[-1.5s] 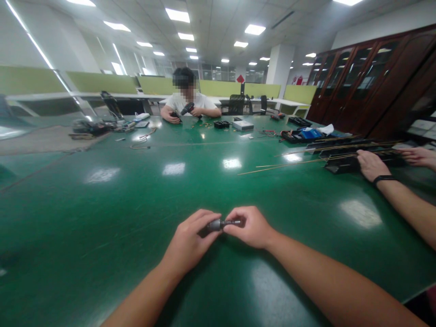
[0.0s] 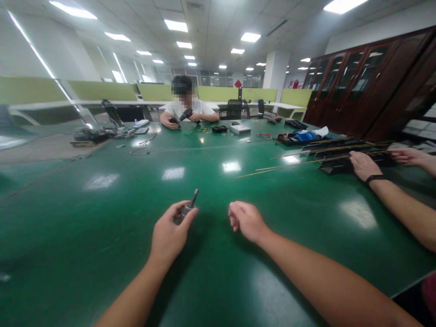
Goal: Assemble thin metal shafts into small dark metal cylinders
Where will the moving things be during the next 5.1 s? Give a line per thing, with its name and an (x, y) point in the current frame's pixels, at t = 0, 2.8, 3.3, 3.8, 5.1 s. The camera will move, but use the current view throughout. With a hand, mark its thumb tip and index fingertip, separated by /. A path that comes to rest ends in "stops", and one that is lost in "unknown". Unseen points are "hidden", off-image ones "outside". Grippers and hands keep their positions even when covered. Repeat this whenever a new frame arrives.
small dark metal cylinder with thin shaft: hidden hidden hidden (163, 222) (207, 214)
right hand: (231, 204)/(230, 218) (207, 238)/(213, 236) (207, 240)/(212, 236) (213, 233)/(214, 229) (224, 230)/(222, 222)

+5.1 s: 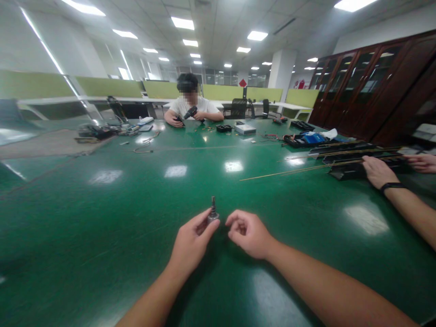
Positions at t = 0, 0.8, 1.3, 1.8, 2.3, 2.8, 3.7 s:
small dark metal cylinder with thin shaft: (213, 219) (218, 226) (217, 227) (216, 231) (216, 231) (215, 231) (205, 222)
left hand: (219, 220)/(216, 209) (220, 229)/(221, 221) (220, 231)/(223, 219) (220, 234)/(224, 224) (220, 234)/(224, 224) (220, 235)/(223, 223) (212, 224)/(211, 215)
right hand: (230, 236)/(228, 228) (232, 239)/(230, 232) (232, 238)/(226, 224) (226, 237)/(224, 227) (226, 234)/(227, 232) (228, 234)/(229, 231) (230, 224)/(235, 223)

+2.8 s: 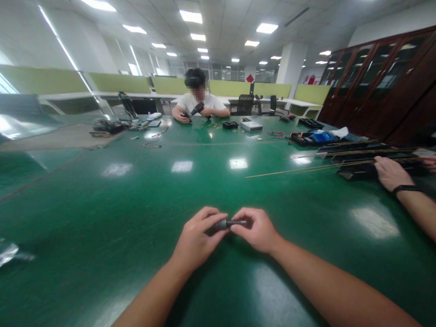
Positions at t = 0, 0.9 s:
small dark metal cylinder with thin shaft: (220, 224) (211, 216)
left hand: (225, 228)/(228, 218) (217, 218)/(217, 209)
right hand: (232, 228)/(233, 225) (235, 219)/(239, 218)

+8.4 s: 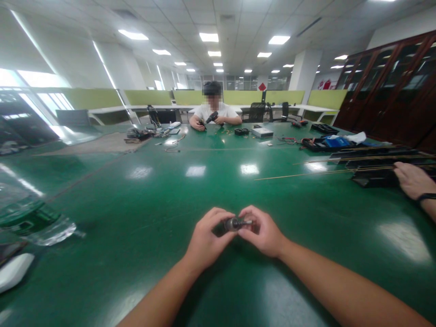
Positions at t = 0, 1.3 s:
left hand: (236, 229)/(236, 220) (230, 225)/(230, 213)
right hand: (239, 233)/(240, 220) (254, 213)/(257, 214)

